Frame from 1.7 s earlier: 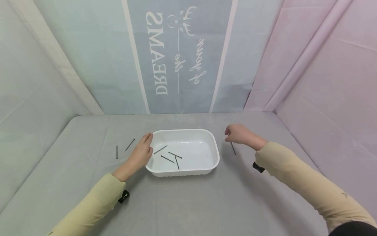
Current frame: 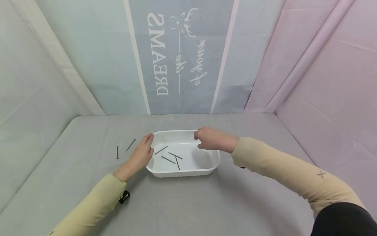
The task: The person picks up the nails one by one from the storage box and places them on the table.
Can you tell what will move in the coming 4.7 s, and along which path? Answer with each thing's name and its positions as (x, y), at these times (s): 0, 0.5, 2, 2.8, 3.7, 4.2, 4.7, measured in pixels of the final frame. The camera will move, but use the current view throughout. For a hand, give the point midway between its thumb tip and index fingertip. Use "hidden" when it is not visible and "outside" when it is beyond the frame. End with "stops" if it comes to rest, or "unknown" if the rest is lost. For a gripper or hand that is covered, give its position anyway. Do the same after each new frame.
right hand: (200, 145) (193, 149) (180, 155) (177, 156) (176, 155) (178, 154) (182, 150)

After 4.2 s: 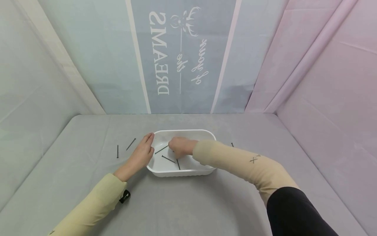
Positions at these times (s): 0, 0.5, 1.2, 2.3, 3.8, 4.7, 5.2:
long dark nail: (176, 153) (179, 148) (186, 147) (198, 144) (217, 141) (226, 141) (232, 143)
right hand: (178, 154) (182, 149) (188, 148) (202, 145) (219, 142) (228, 141) (234, 142)

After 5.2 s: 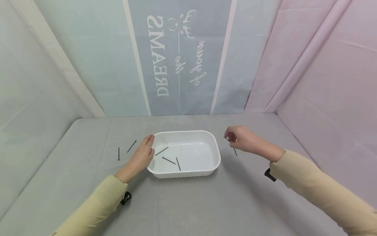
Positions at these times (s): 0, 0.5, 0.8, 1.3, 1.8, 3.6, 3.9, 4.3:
long dark nail: (230, 142) (236, 147) (240, 150) (244, 155) (247, 158) (247, 161) stops
right hand: (233, 141) (238, 146) (242, 148) (246, 153) (250, 155) (247, 152) (241, 150) (237, 148)

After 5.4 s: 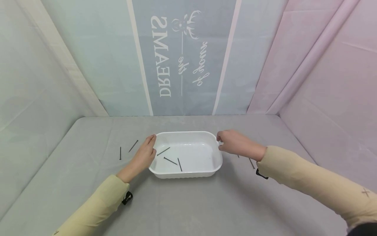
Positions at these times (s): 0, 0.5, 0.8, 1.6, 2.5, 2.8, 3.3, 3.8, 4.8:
right hand: (223, 145) (212, 149) (205, 149) (194, 149) (176, 150) (172, 149) (168, 148) (165, 150) (163, 154)

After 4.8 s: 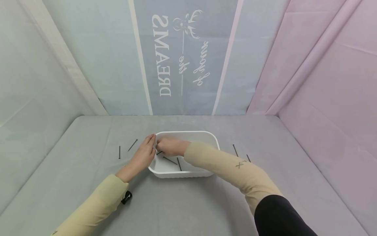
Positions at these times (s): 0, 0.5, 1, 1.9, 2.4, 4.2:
long dark nail: (161, 153) (162, 153) (163, 153) (166, 153) (169, 151) (190, 140)
right hand: (163, 154) (163, 154) (165, 155) (168, 155) (173, 153) (193, 141)

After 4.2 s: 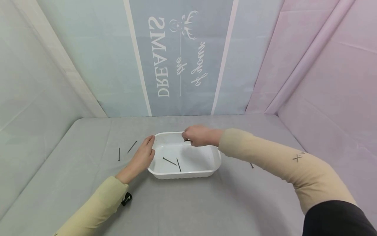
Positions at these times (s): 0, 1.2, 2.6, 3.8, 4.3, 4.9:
long dark nail: (188, 140) (202, 137) (223, 133) (238, 132) (242, 136) (242, 140)
right hand: (192, 142) (206, 138) (225, 134) (240, 133) (243, 135) (244, 139)

